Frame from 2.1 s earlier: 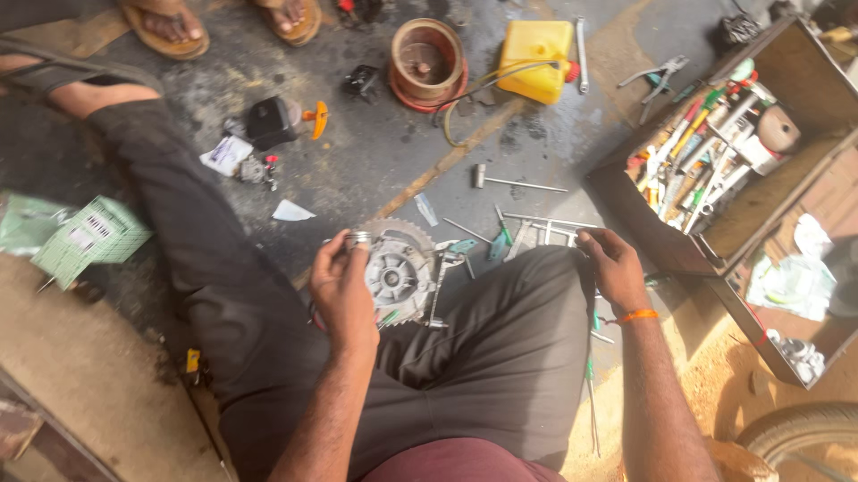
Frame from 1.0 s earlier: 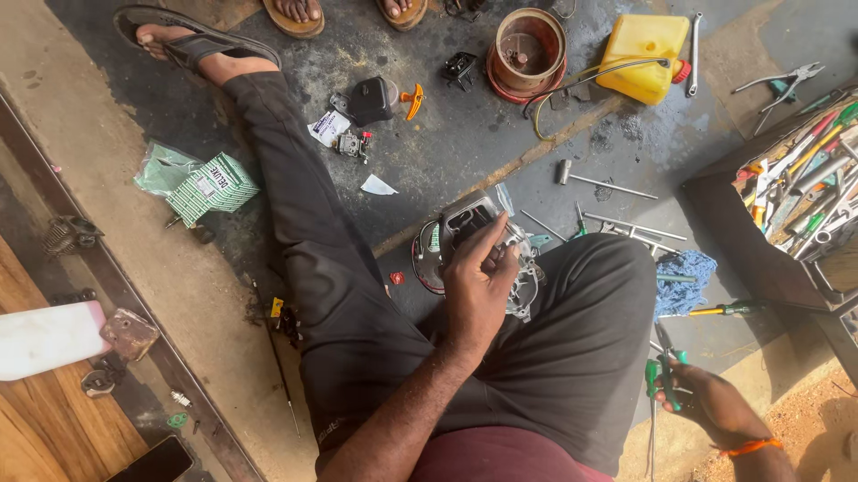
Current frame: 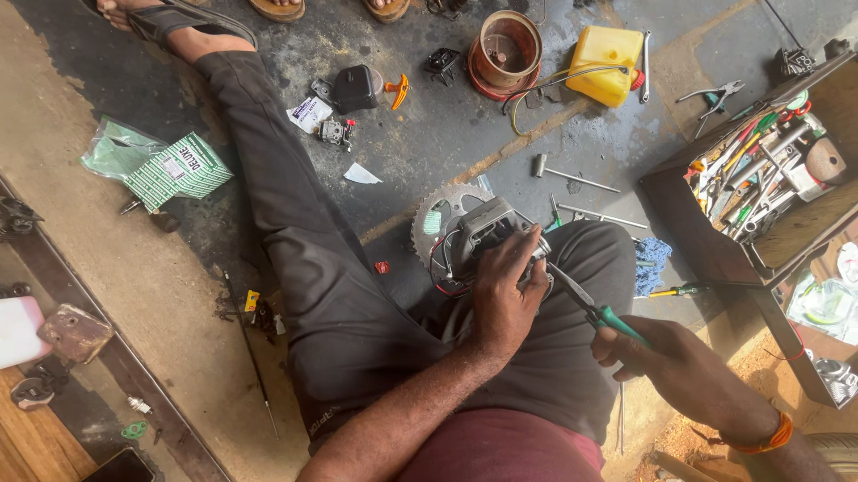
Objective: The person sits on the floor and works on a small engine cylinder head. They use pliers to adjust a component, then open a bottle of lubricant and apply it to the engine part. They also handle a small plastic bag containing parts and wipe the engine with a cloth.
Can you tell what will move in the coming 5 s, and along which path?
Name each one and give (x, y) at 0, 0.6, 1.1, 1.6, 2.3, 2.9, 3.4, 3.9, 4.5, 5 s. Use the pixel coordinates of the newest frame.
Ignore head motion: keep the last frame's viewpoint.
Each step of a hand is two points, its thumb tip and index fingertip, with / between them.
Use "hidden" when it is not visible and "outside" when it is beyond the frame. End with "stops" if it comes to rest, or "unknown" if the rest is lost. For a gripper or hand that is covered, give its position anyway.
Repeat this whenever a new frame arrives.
green-handled needle-nose pliers: (594, 308) (599, 295) (600, 296) (602, 293) (599, 291) (590, 291) (593, 284) (589, 305) (571, 296) (582, 291)
left hand: (541, 264)/(535, 227) (545, 267)/(541, 228) (548, 267)/(541, 229) (549, 268)/(542, 228) (549, 269)/(544, 231) (544, 267)/(543, 231) (540, 264)/(535, 226) (529, 257)/(526, 217) stops
right hand: (602, 327)/(604, 356) (605, 310)/(615, 346) (601, 314)/(615, 339) (616, 342)/(610, 322) (606, 309)/(623, 341) (591, 322)/(613, 316) (599, 319)/(622, 313) (619, 300)/(603, 338) (601, 293)/(587, 332) (598, 281)/(591, 325)

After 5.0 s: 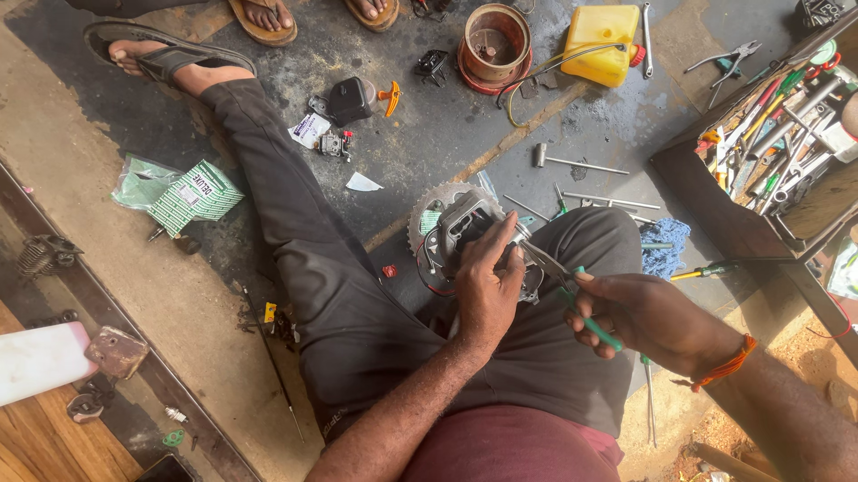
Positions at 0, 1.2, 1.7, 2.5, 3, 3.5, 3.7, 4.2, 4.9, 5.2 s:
small metal engine block with piston: (485, 245) (488, 250) (490, 253) (484, 252) (484, 252) (475, 233) (480, 228) (477, 229) (469, 228) (464, 227)
green-handled needle-nose pliers: (572, 284) (577, 321) (568, 320) (562, 310) (573, 279) (643, 301) (634, 326) (635, 331) (635, 340) (635, 340)
left hand: (518, 252)/(513, 215) (518, 262)/(516, 225) (523, 270)/(522, 231) (519, 266)/(518, 230) (515, 260)/(514, 224) (484, 200)/(481, 177) (476, 191)/(479, 176) (469, 187)/(473, 179) (463, 191)/(469, 182) (443, 196)/(452, 176)
right hand: (588, 273)/(583, 318) (608, 321)/(600, 361) (593, 316)/(586, 355) (588, 300)/(585, 340) (575, 308)/(592, 297) (636, 302)/(639, 304) (614, 327)/(626, 330) (595, 341)/(608, 329) (533, 281)/(588, 221) (464, 260)/(481, 201)

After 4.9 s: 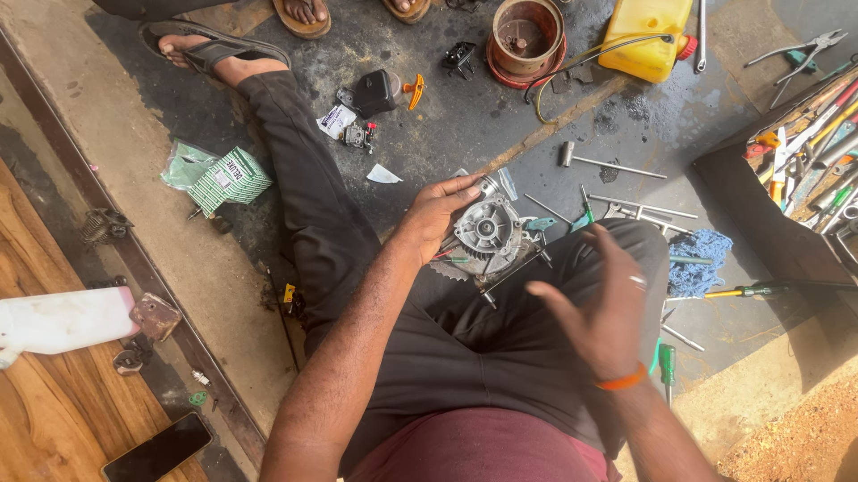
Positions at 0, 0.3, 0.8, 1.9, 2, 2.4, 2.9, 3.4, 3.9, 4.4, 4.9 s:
small metal engine block with piston: (483, 230) (469, 231) (488, 281) (510, 320) (513, 319) (513, 320) (509, 332) (497, 336) (488, 348) (497, 353) (501, 357)
left hand: (477, 193)/(488, 183) (451, 197)/(465, 177) (427, 276)/(456, 224) (482, 430)/(511, 381) (488, 425)/(516, 382) (497, 413)/(523, 367) (522, 432)/(546, 385) (534, 435)/(569, 376) (498, 302)/(495, 255) (489, 296)/(488, 261) (496, 302)/(494, 264)
right hand: (534, 293)/(600, 235) (465, 264)/(481, 206) (497, 325)/(483, 302) (534, 394)/(545, 398) (531, 403)/(546, 400) (536, 398)/(553, 394) (527, 388)/(560, 390) (513, 367)/(546, 366) (477, 398)/(542, 314) (499, 389)/(537, 303) (507, 395)/(544, 308)

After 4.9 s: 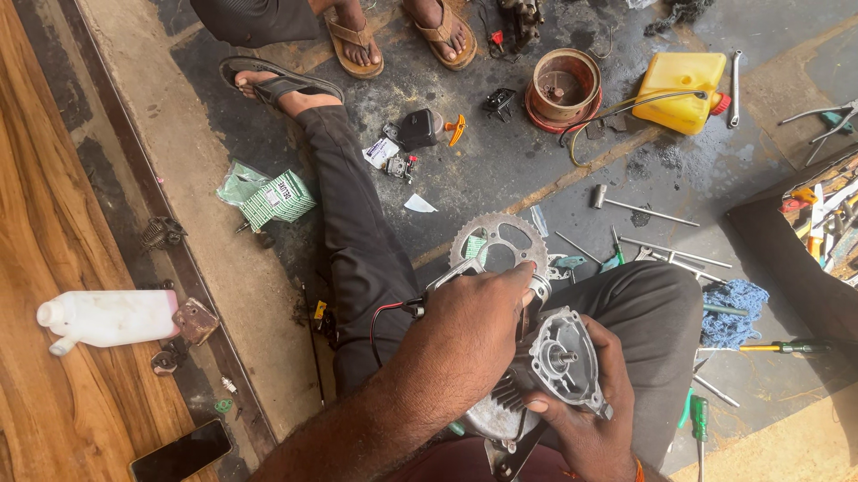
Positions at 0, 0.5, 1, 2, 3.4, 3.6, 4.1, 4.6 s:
small metal engine block with piston: (526, 361) (515, 325) (512, 302) (500, 283) (503, 292) stops
small green-handled screwdriver: (618, 250) (618, 250) (618, 250) (618, 250) (641, 249) (678, 309) (544, 264) (533, 256)
left hand: (523, 305)/(522, 273) (520, 305)/(546, 276) (515, 270)/(534, 251) (498, 243)/(510, 233) (503, 257)/(514, 248) stops
right hand: (530, 398)/(569, 322) (533, 361)/(555, 335) (515, 336)/(544, 295) (691, 403)/(701, 398) (637, 257)/(640, 257) (664, 315)/(667, 302) (541, 278)/(544, 264) (538, 274)/(540, 263)

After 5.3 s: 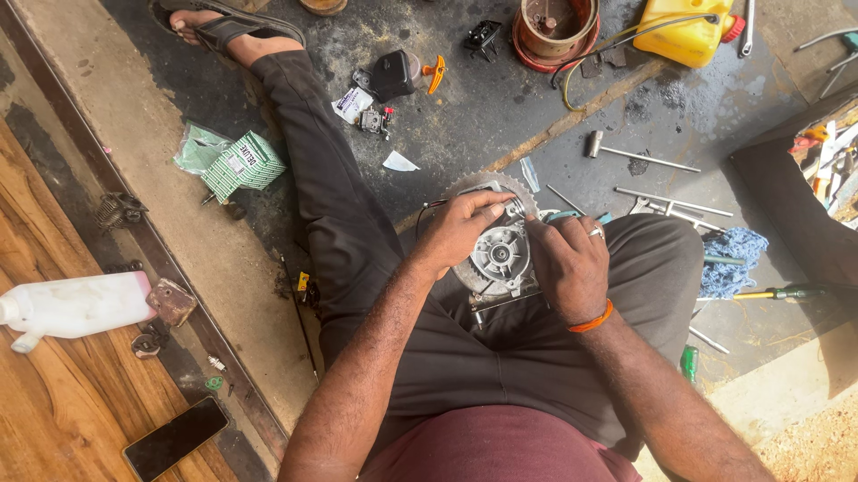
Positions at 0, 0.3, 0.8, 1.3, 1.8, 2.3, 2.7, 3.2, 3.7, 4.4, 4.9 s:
small green-handled screwdriver: (528, 221) (530, 219) (534, 214) (534, 214) (524, 210) (515, 207) (498, 203) (481, 204) (477, 212) (489, 219) (470, 220)
right hand: (532, 235)/(530, 222) (534, 239)/(533, 225) (538, 236)/(536, 217) (537, 233)/(538, 217) (540, 225)/(538, 213) (548, 217)/(544, 214) (541, 221)/(539, 218) (537, 222)/(527, 209) (541, 227)/(514, 211) (533, 221)/(534, 211) (528, 218)/(533, 223)

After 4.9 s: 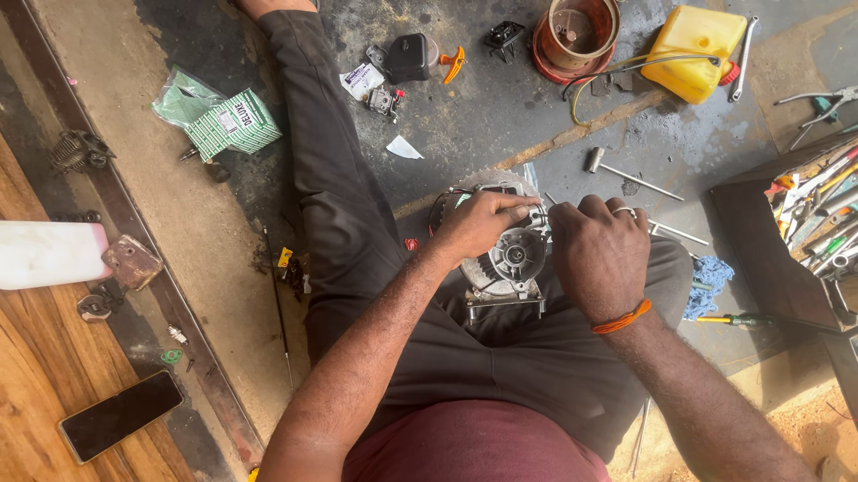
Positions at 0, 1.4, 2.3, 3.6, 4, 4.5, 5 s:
small metal engine block with piston: (512, 252) (509, 243) (517, 244) (545, 209) (541, 209) (522, 207) (516, 174)
left hand: (528, 211)/(538, 205) (523, 209)/(537, 201) (453, 159)/(441, 154) (518, 211)/(521, 160) (515, 212)/(525, 156) (497, 211)/(499, 159) (493, 181)/(486, 127)
right hand: (559, 219)/(562, 224) (597, 191)/(594, 190) (499, 279)/(557, 224) (512, 246)/(581, 216) (496, 255)/(569, 226) (502, 261)/(567, 224) (512, 224)/(567, 179)

